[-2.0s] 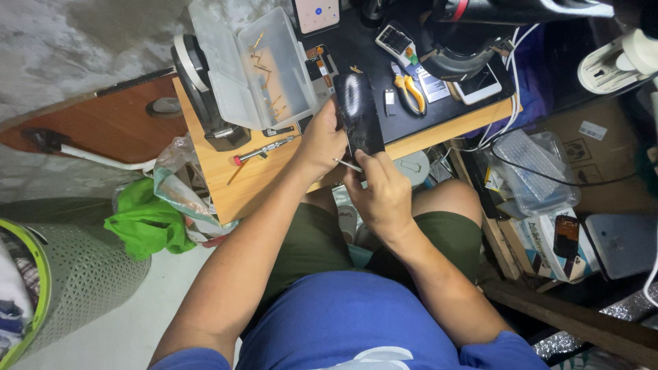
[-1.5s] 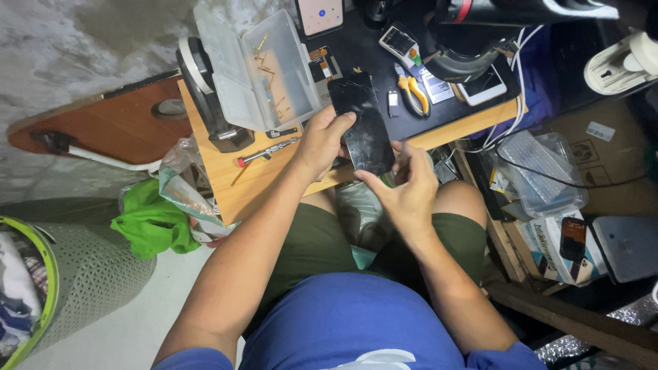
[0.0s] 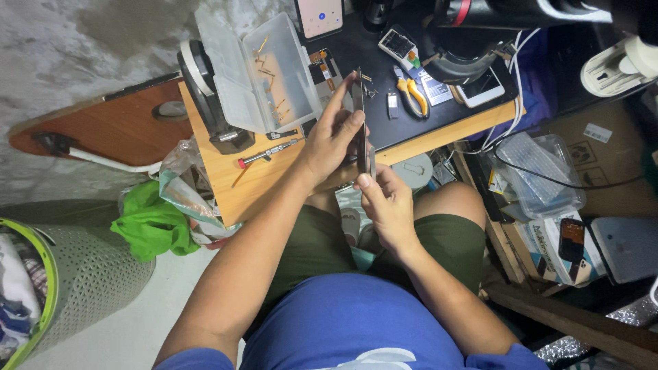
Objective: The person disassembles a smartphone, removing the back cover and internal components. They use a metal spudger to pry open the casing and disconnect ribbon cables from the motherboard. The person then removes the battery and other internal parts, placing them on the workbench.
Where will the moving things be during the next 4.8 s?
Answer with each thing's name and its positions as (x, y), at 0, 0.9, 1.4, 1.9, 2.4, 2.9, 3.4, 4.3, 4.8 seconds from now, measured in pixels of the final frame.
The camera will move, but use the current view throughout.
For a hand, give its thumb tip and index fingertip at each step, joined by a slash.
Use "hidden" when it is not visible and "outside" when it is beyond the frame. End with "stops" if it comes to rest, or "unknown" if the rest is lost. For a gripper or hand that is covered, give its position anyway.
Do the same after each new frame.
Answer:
thin metal tweezers: hidden hidden (422, 148) (416, 152) (427, 149) (435, 147) (409, 158) (414, 138) (408, 145)
left hand: (362, 116)/(350, 76) (358, 107)/(336, 75) (368, 128)/(358, 108) (362, 118)/(362, 107) (358, 114)/(358, 107) (358, 113)/(359, 106) (364, 117)/(364, 108) (369, 126)/(368, 119) (368, 127)/(360, 125)
right hand: (364, 178)/(359, 174) (372, 168)/(375, 158) (402, 152)/(399, 155) (405, 152)/(402, 145) (411, 147)/(410, 141) (423, 146)/(423, 139) (397, 156)/(399, 149) (391, 127)/(398, 124) (386, 133)/(393, 128)

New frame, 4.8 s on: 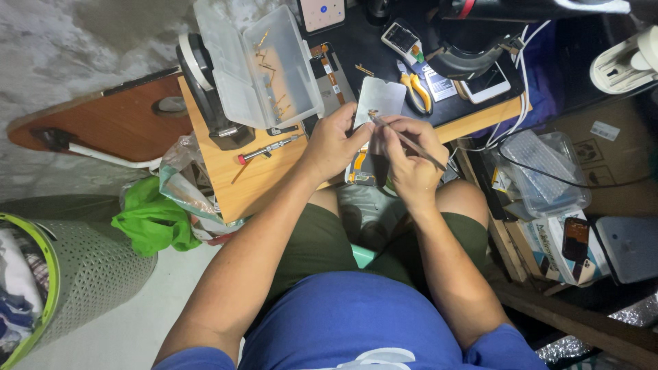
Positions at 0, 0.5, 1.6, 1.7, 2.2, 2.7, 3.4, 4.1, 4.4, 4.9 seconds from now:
cracked phone screen with orange ribbon cable: (374, 132) (375, 132) (375, 132) (375, 133) (375, 132) (375, 131) (376, 133) (378, 122) (386, 143) (371, 132)
thin metal tweezers: (410, 144) (420, 133) (420, 143) (419, 146) (423, 147) (421, 147) (422, 151) (424, 153) stops
left hand: (370, 126)/(362, 124) (371, 125)/(371, 118) (373, 126)/(371, 122) (371, 127)/(371, 121) (368, 120)/(368, 121) (368, 118)/(372, 118) (370, 120)/(371, 121) (379, 124)/(374, 115) (374, 144)/(375, 148) (364, 130)/(367, 132)
right hand: (388, 132)/(395, 127) (400, 126)/(408, 120) (399, 137)/(404, 134) (399, 139)/(403, 136) (403, 141)/(409, 137) (396, 141)/(402, 138) (392, 147)/(397, 142) (394, 161)/(391, 162) (429, 170)/(429, 176) (403, 162)/(396, 166)

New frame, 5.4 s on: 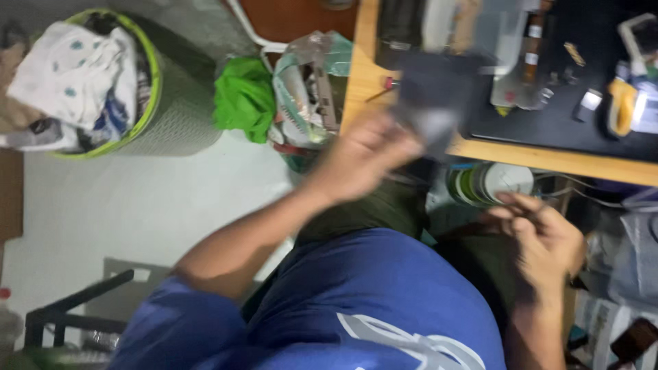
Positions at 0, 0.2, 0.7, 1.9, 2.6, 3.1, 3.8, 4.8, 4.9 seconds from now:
cracked phone screen with orange ribbon cable: (434, 108) (192, 50) (266, 103) hidden hidden hidden hidden hidden hidden
phone screen with red sticker: (527, 57) (527, 57) (527, 57) (527, 57) (527, 57) (574, 89) (581, 90) (497, 165) (497, 164)
thin metal tweezers: (529, 214) (535, 209) (519, 206) (511, 213) (654, 119) outside outside outside outside
green plastic bag: (245, 98) (245, 98) (245, 98) (249, 33) (292, 41) (290, 89) (368, 116) stops
left hand: (412, 142)/(414, 131) (196, 70)/(188, 55) (261, 104)/(267, 103) (258, 79)/(252, 79) (273, 60)/(275, 57) (268, 117)/(263, 116) (387, 127)/(391, 110) (577, 173)/(580, 167) (575, 171)/(582, 163)
right hand: (517, 220)/(510, 203) (511, 207)/(503, 207) (503, 205)/(494, 205) (495, 219)/(490, 215) (588, 124)/(645, 119) (611, 125)/(617, 134) outside/(651, 162) outside outside

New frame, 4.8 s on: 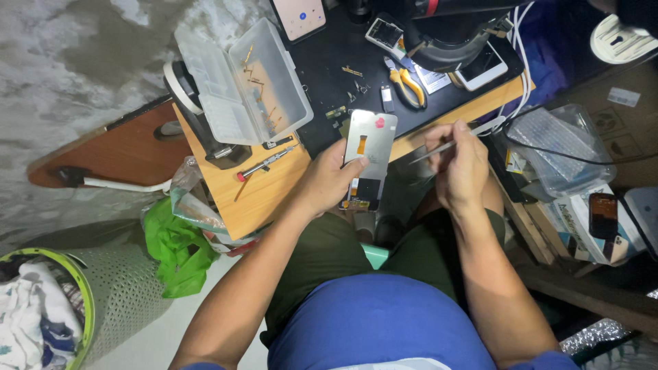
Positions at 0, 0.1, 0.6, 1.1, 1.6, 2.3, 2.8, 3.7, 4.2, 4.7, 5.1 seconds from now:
phone screen with red sticker: (366, 160) (365, 160) (363, 158) (366, 159) (365, 143) (363, 128) stops
thin metal tweezers: (444, 147) (453, 139) (411, 156) (414, 156) (414, 162) (407, 154) stops
left hand: (366, 159)/(370, 150) (365, 159)/(369, 147) (361, 162)/(372, 143) (363, 161)/(373, 142) (360, 141)/(371, 127) (356, 127)/(368, 112) (357, 127)/(368, 119) (357, 129)/(367, 122) (358, 129)/(369, 119) (356, 127)/(368, 117) (355, 132)/(368, 120)
right hand: (460, 123)/(433, 135) (455, 128)/(433, 136) (394, 156)/(393, 144) (397, 159)/(397, 150) (398, 165)/(398, 158) (389, 155)/(391, 149) (392, 154)/(395, 146) (390, 156)/(393, 148) (389, 156)/(391, 148) (388, 156)/(389, 149) (390, 149)/(389, 142)

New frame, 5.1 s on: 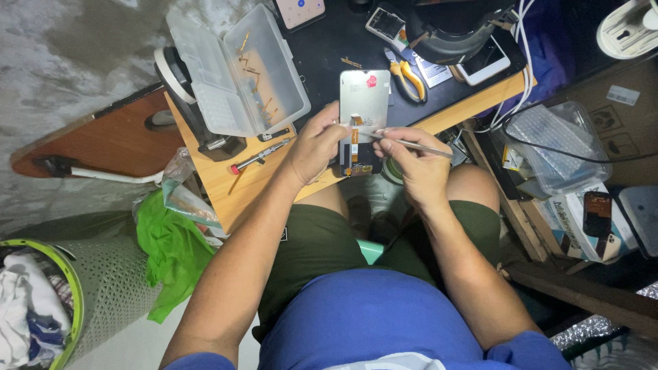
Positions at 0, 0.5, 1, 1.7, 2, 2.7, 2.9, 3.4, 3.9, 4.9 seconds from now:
phone screen with red sticker: (362, 122) (365, 129) (358, 120) (354, 118) (351, 114) (342, 107) (342, 108) (350, 115) (353, 121) (345, 116)
thin metal tweezers: (405, 143) (418, 137) (402, 154) (402, 165) (414, 159) (409, 154) (411, 153) (395, 142) (432, 144) (429, 139)
left hand: (351, 125)/(364, 112) (356, 119)/(367, 113) (346, 112)/(360, 106) (342, 108)/(355, 100) (340, 105)/(352, 98) (331, 100)/(342, 93) (332, 101)/(343, 94) (341, 107)/(349, 98) (346, 110)/(353, 104) (343, 117)/(344, 97)
right hand: (387, 142)/(386, 134) (398, 135)/(399, 127) (379, 160)/(380, 154) (380, 171)/(383, 165) (389, 164)/(391, 156) (389, 157)/(392, 148) (387, 157)/(389, 148) (371, 133)/(375, 128) (423, 130)/(402, 132) (425, 133)/(398, 136)

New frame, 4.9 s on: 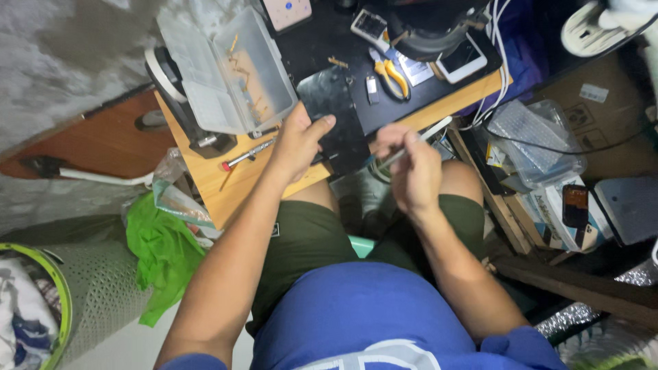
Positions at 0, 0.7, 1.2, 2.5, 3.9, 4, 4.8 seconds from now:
phone screen with red sticker: (334, 120) (334, 117) (332, 112) (329, 121) (340, 135) stops
thin metal tweezers: (415, 142) (405, 146) (411, 158) (417, 136) (401, 133) stops
left hand: (332, 121)/(334, 102) (330, 113)/(331, 97) (328, 109)/(324, 98) (329, 119)/(330, 96) (345, 117)/(321, 99) stops
right hand: (412, 136)/(386, 139) (392, 146)/(393, 140) (400, 156)/(401, 151) (416, 134)/(411, 132) (385, 133)/(380, 132) (386, 132)/(380, 132) (393, 130)/(386, 131)

